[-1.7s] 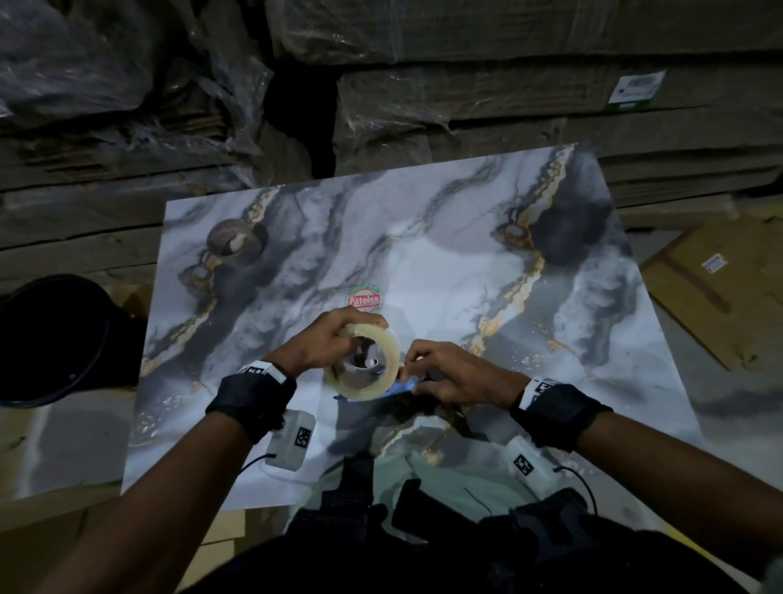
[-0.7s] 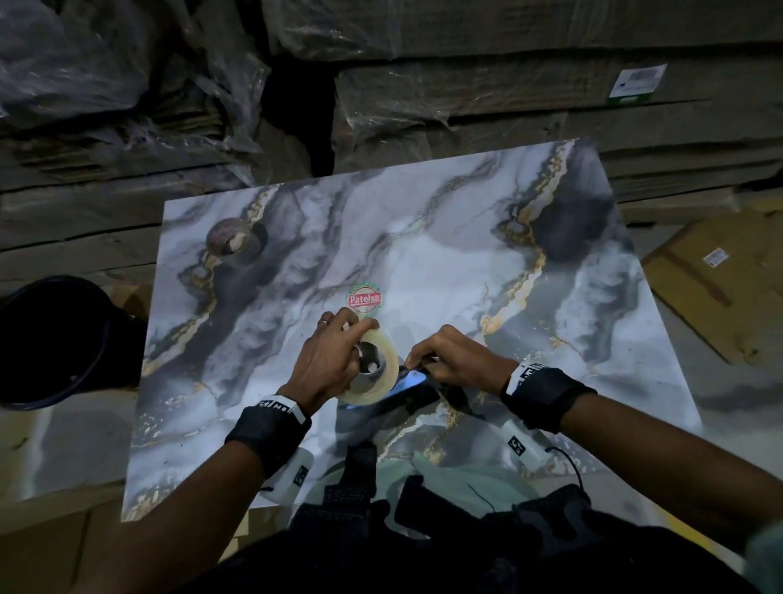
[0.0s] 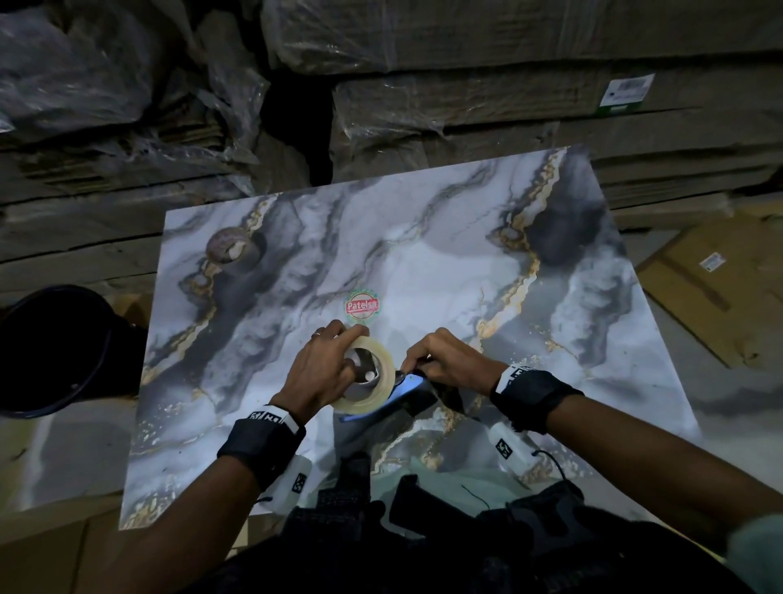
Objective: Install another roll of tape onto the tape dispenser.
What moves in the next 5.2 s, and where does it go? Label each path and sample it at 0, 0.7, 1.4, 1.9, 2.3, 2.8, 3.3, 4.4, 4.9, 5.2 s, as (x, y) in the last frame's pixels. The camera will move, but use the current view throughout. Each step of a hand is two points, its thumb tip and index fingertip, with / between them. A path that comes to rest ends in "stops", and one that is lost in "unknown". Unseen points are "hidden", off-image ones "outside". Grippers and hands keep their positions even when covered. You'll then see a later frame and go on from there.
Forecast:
blue tape dispenser: (394, 392) (396, 392) (385, 402) (381, 409) (390, 406) (390, 404) (388, 401) (352, 421) stops
left hand: (345, 370)/(365, 339) (346, 369)/(365, 339) (340, 370)/(359, 343) (333, 380)/(362, 349) (333, 390)/(358, 352) (343, 375)/(358, 349) (352, 349)/(355, 350) (339, 350)/(350, 346) (334, 332)/(352, 349) (333, 371)/(351, 358)
right hand: (423, 364)/(410, 373) (409, 408)/(398, 374) (403, 397)/(386, 386) (403, 396)/(388, 395) (409, 382)/(402, 380) (408, 378)/(400, 382) (411, 381)/(400, 382) (351, 426)/(349, 330) (355, 425)/(356, 338) (363, 428)/(364, 338)

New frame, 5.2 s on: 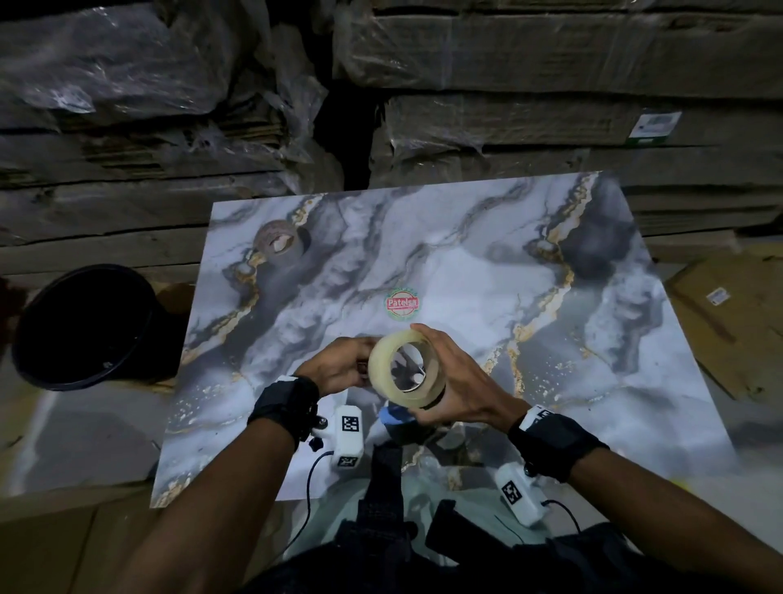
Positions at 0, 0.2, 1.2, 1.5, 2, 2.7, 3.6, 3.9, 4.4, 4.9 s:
blue tape dispenser: (395, 412) (392, 409) (393, 397) (426, 386) (435, 383) (438, 386) (441, 383) (442, 388) (447, 398) (451, 400)
left hand: (376, 361)/(395, 349) (375, 364)/(394, 349) (390, 343)/(393, 350) (413, 353)/(401, 326) (431, 402)/(435, 342) (443, 395)/(432, 358) (444, 394)/(434, 373) (444, 402)/(433, 384) (449, 410)/(446, 387) (443, 413)/(448, 395)
right hand: (412, 414)/(415, 328) (414, 417)/(416, 330) (404, 398)/(404, 316) (459, 357)/(444, 348) (455, 372)/(440, 369) (449, 370)/(446, 377) (462, 369)/(451, 370) (453, 374)/(451, 377) (466, 388)/(458, 390) (474, 388)/(470, 394)

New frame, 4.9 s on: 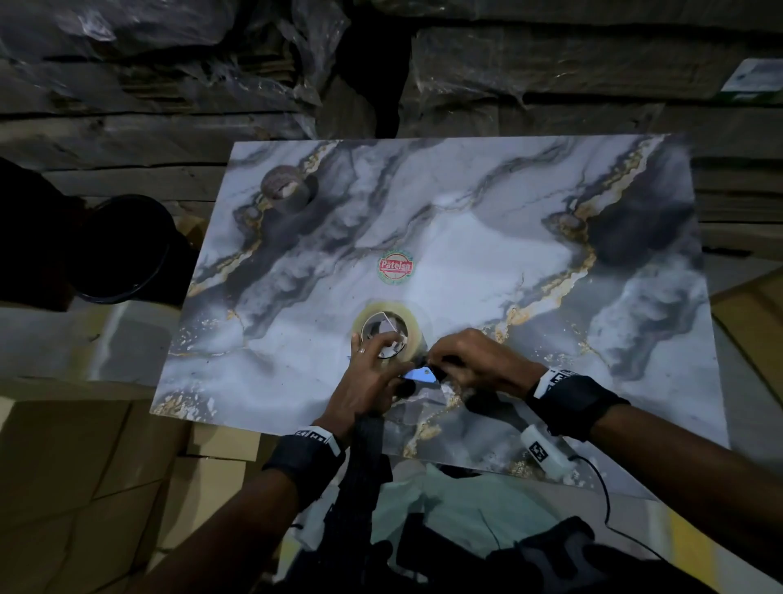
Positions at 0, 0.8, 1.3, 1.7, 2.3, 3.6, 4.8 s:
clear yellowish tape roll: (387, 333) (394, 335) (384, 300) (375, 309) (373, 331) (341, 322) (385, 351)
blue tape dispenser: (418, 372) (416, 367) (405, 334) (401, 341) (404, 345) (395, 340) (433, 337)
left hand: (409, 383)/(414, 366) (386, 376)/(401, 302) (365, 343)/(388, 282) (363, 352)/(374, 296) (381, 365)/(378, 320) (385, 356)/(380, 332) (430, 337)/(426, 319)
right hand: (446, 364)/(440, 369) (445, 363)/(436, 365) (434, 330)/(431, 330) (429, 340)/(422, 339) (422, 351)/(417, 347) (437, 351)/(435, 355) (428, 374)/(447, 344)

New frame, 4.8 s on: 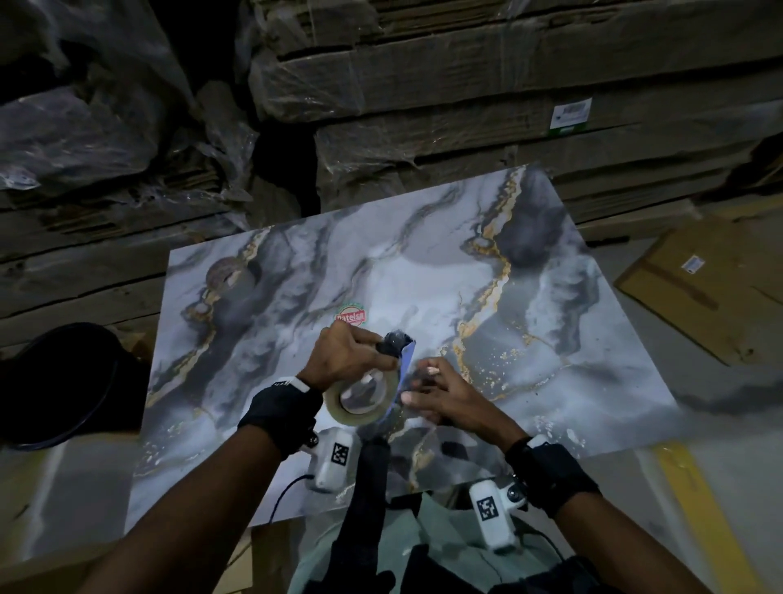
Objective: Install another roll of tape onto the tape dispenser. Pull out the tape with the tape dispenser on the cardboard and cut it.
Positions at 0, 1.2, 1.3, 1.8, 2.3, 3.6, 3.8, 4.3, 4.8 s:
clear yellowish tape roll: (361, 389) (377, 431) (380, 425) (381, 401) (372, 397) (376, 403) (379, 410) (379, 433) (385, 473)
blue tape dispenser: (400, 364) (394, 394) (388, 388) (372, 358) (365, 354) hidden hidden hidden (365, 407)
left hand: (397, 364)/(389, 350) (358, 372)/(356, 372) (344, 372)/(345, 356) (337, 380)/(355, 337) (348, 371)/(368, 333) (362, 375)/(375, 330) (359, 382)/(375, 329) (351, 385)/(376, 331) (345, 386)/(377, 332)
right hand: (405, 398)/(414, 368) (384, 408)/(396, 380) (380, 401)/(393, 372) (373, 374)/(378, 350) (368, 371)/(361, 361) (353, 361)/(368, 350) (355, 365)/(369, 357) (362, 389)/(372, 390) (368, 424)/(376, 416)

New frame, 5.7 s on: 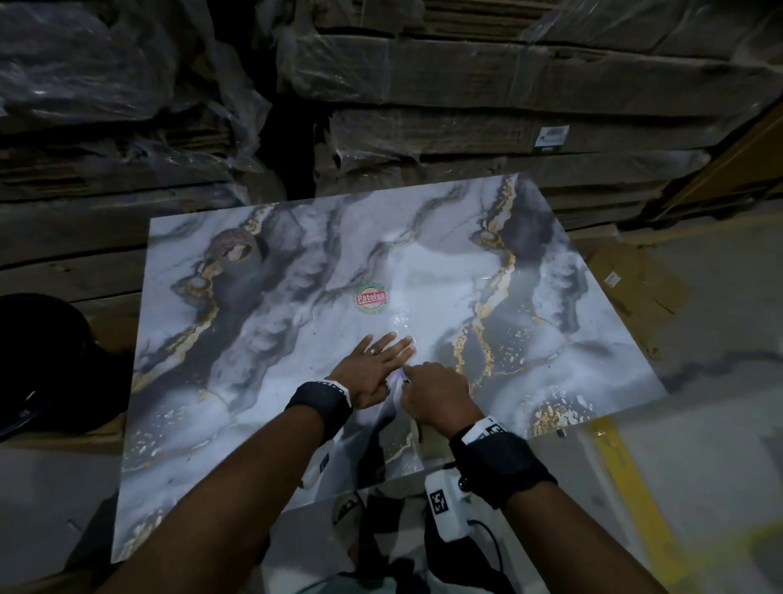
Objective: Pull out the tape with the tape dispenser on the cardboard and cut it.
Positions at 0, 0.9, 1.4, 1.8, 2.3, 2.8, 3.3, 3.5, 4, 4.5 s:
clear yellowish tape roll: (432, 442) (438, 473) hidden hidden hidden hidden hidden hidden hidden hidden
blue tape dispenser: (407, 377) (420, 397) (432, 425) (439, 473) (441, 481) (441, 485) (445, 497) (447, 501) (444, 495) (442, 489)
left hand: (383, 386)/(409, 347) (386, 397)/(411, 347) (386, 403)/(412, 348) (382, 403)/(412, 347) (390, 406)/(412, 349) (386, 408)/(411, 349) (382, 411)/(411, 350) (386, 413)/(412, 350) (389, 411)/(412, 350) (396, 412)/(412, 351)
right hand: (409, 380)/(408, 378) (413, 419)/(412, 399) (422, 463)/(416, 418) (428, 508)/(417, 460) (426, 571)/(418, 499) (428, 576)/(423, 496) (426, 580)/(426, 504) (427, 591)/(427, 513) (434, 564)/(426, 499) (432, 536)/(429, 478)

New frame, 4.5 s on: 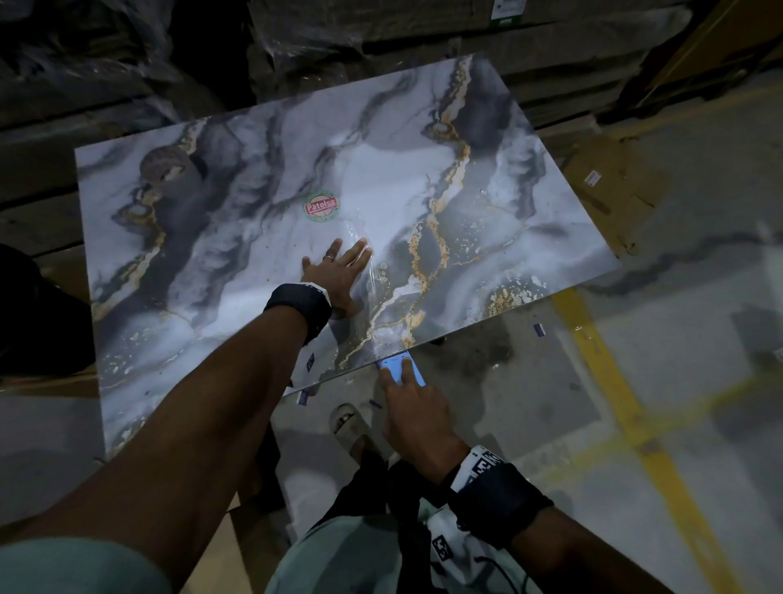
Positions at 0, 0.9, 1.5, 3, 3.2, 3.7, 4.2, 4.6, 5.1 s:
clear yellowish tape roll: hidden hidden (373, 342) (315, 194) (327, 196) (333, 196) (334, 201) (340, 197) (346, 202)
blue tape dispenser: (401, 370) (385, 372) (379, 295) (367, 207) (385, 211) (391, 201) (392, 204) (398, 200) (400, 197)
left hand: (357, 312)/(367, 254) (356, 318)/(360, 275) (336, 275)/(341, 258) (376, 206)/(351, 187) (382, 203)/(370, 195) (392, 194)/(373, 194) (389, 203)/(379, 163) (393, 200)/(380, 190) (399, 196)/(384, 188)
right hand: (393, 408)/(389, 362) (386, 415)/(371, 367) (375, 317)/(373, 273) (380, 194)/(375, 204) (386, 196)/(390, 220) (392, 197)/(392, 201) (394, 200)/(399, 197) (403, 200)/(409, 190) (408, 199)/(397, 168)

